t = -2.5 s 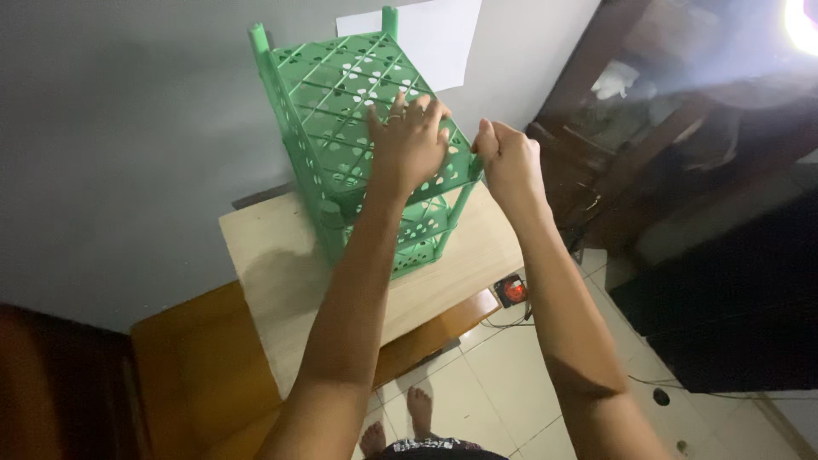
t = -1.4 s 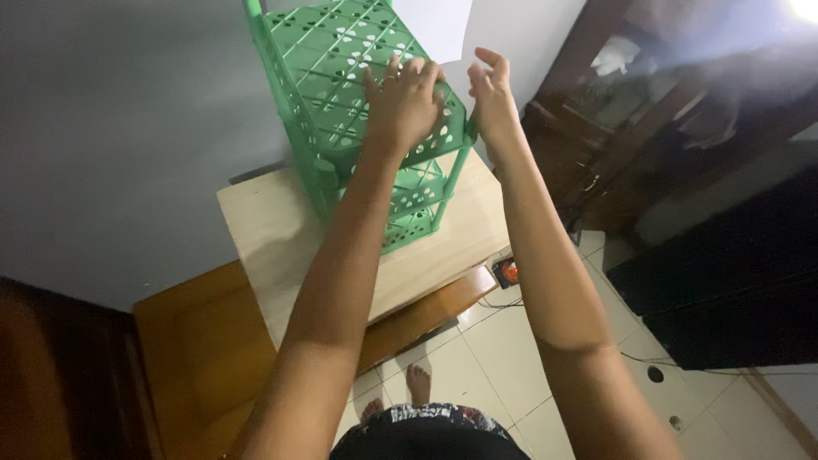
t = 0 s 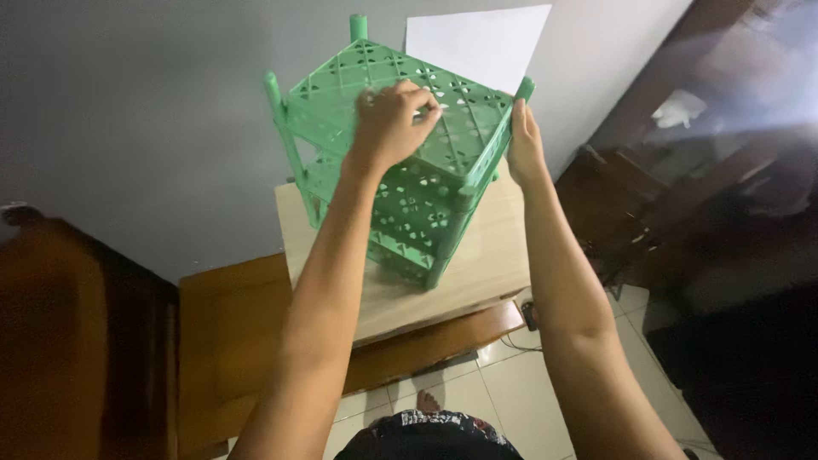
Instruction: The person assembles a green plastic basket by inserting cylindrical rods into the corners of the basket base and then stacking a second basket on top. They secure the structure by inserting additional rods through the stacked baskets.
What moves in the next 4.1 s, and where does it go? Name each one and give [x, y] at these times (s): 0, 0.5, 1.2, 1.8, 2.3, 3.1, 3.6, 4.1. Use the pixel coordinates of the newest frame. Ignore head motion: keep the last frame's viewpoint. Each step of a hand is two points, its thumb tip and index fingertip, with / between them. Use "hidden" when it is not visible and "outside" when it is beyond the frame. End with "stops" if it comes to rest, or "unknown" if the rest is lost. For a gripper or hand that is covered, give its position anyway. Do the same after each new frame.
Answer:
green plastic tiered basket rack: [399, 166] [390, 158] [394, 156] [401, 154] [410, 152] [409, 157] [407, 141] [405, 141]
short green plastic rod: [525, 88] [512, 68] [495, 52] [479, 37] [490, 41] [484, 37] stops
left hand: [438, 110]/[432, 109] [242, 66]/[243, 53] [287, 108]/[288, 94] [339, 199]/[319, 188] [337, 197]/[322, 188] [331, 163]/[295, 142] [319, 161]/[311, 169] [316, 161]/[319, 155]
right hand: [520, 101]/[499, 102] [512, 95]/[514, 85] [470, 115]/[489, 103] [507, 159]/[497, 158] [500, 160]/[494, 161] [331, 101]/[329, 99] [251, 90]/[278, 118] [276, 115]/[265, 88]

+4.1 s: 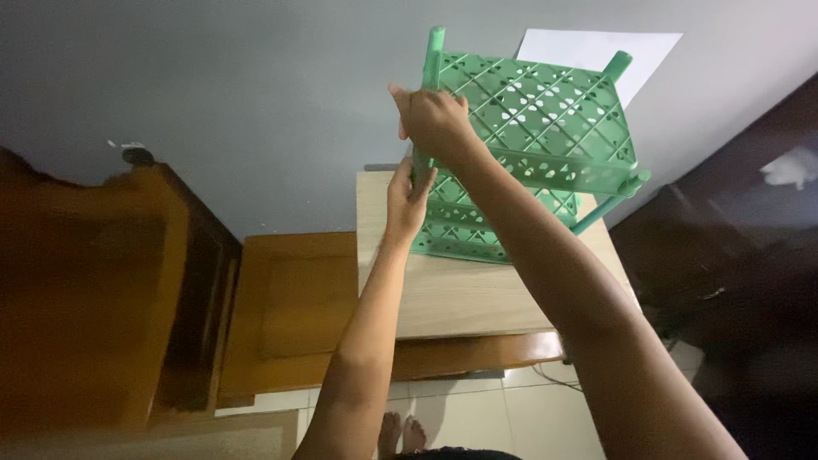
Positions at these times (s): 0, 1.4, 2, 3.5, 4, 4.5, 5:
green plastic tiered basket rack: [518, 160] [510, 172] [506, 168] [518, 159] [500, 165] stops
short green plastic rod: hidden hidden hidden [591, 207] [704, 162] [681, 182] [673, 189]
left hand: [432, 167]/[433, 160] [403, 144]/[401, 137] [620, 171]/[628, 147] [649, 197]/[660, 146] [618, 125]/[611, 110] [618, 131]/[610, 113] [612, 135]/[605, 115]
right hand: [402, 115]/[398, 89] [564, 81]/[548, 111] [657, 155]/[636, 147] [575, 210]/[582, 201] [702, 141]/[679, 151] [664, 157]/[658, 164] [662, 167]/[668, 177]

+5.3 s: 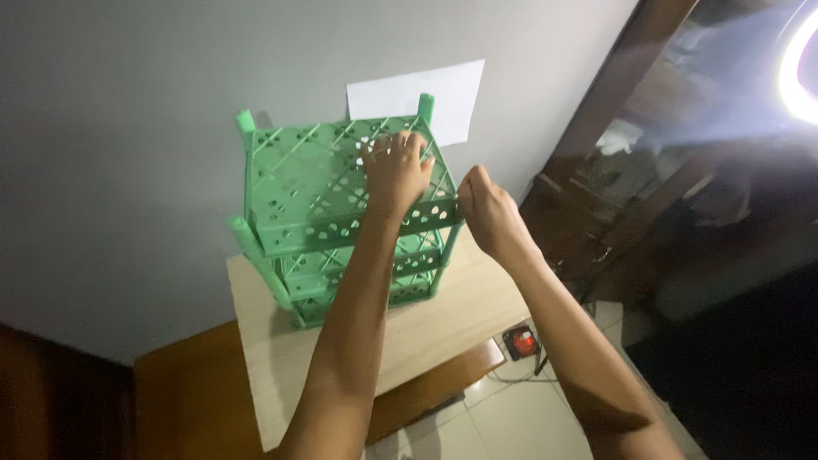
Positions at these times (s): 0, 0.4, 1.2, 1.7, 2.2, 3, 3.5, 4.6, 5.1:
green plastic tiered basket rack: [348, 220] [354, 214] [354, 216] [363, 211] [360, 221] [377, 211] [383, 209] [368, 206] [366, 201]
short green plastic rod: [426, 106] [426, 106] [426, 106] [426, 106] [427, 110] [404, 96] [409, 93] [392, 101] hidden
short green plastic rod: [461, 204] [461, 192] [457, 199] [462, 186] [464, 196] [482, 155] [487, 150] [436, 87] [422, 99]
left hand: [430, 162]/[418, 148] [429, 154]/[416, 140] [430, 158]/[418, 145] [265, 190]/[239, 181] [255, 210]/[258, 201] [354, 316]/[316, 294] [355, 321]/[341, 315] [319, 311]/[308, 304] [303, 289]/[299, 293]
right hand: [462, 186]/[473, 189] [458, 157]/[461, 183] [457, 160]/[462, 188] [474, 179]/[459, 186] [473, 184]/[461, 189] [455, 232]/[448, 238] [449, 252]/[446, 245] [457, 266]/[457, 257] [464, 251]/[455, 246]

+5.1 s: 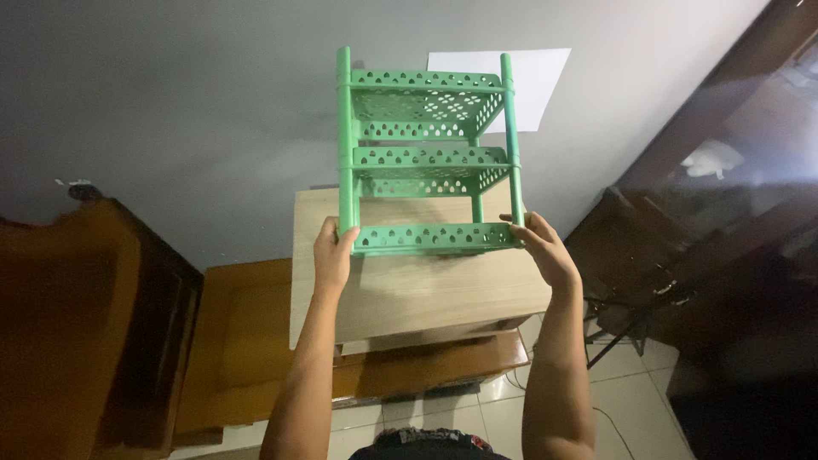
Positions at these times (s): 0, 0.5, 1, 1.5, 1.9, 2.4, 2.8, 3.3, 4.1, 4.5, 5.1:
green plastic tiered basket rack: [429, 160] [430, 190] [427, 202] [426, 197] [430, 197] [437, 159] [435, 160] [424, 167] [427, 172] [435, 171] [431, 164]
short green plastic rod: [506, 66] [498, 97] [491, 108] [488, 103] [489, 106] [479, 255] [481, 262] [475, 270] [475, 270] [481, 272] [480, 258]
left hand: [356, 228]/[352, 231] [348, 219]/[347, 226] [316, 194]/[325, 204] [360, 206]/[355, 183] [348, 187]/[359, 199] [352, 172]/[354, 174] [349, 165]/[346, 172] [293, 122]/[310, 107] [326, 142]/[346, 138] [340, 183]/[343, 178] [342, 185]/[346, 182]
right hand: [513, 226]/[506, 221] [523, 224]/[516, 230] [558, 197]/[535, 199] [500, 203]/[498, 196] [513, 192]/[503, 195] [522, 173]/[517, 174] [512, 175]/[504, 177] [567, 136]/[545, 121] [558, 153]/[531, 141] [535, 196]/[520, 189] [546, 187]/[509, 173]

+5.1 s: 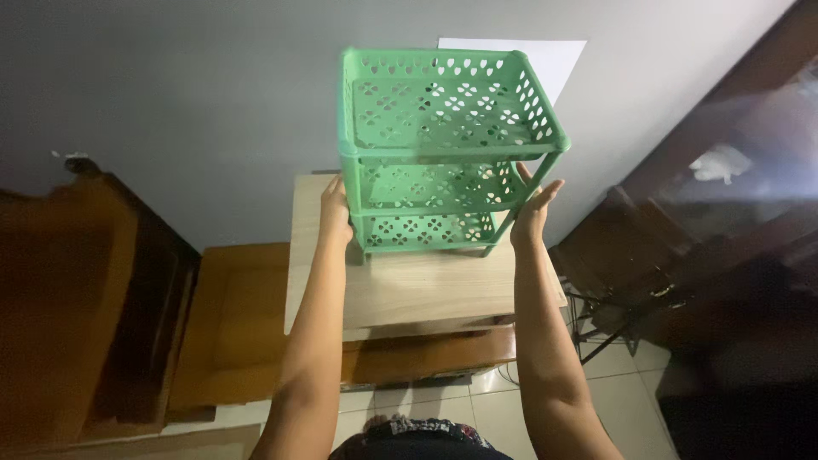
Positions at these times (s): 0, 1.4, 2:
left hand: [349, 170]/[353, 168] [343, 250]/[343, 225] [334, 268]/[355, 237]
right hand: [559, 182]/[519, 167] [517, 241]/[505, 225] [606, 247]/[566, 210]

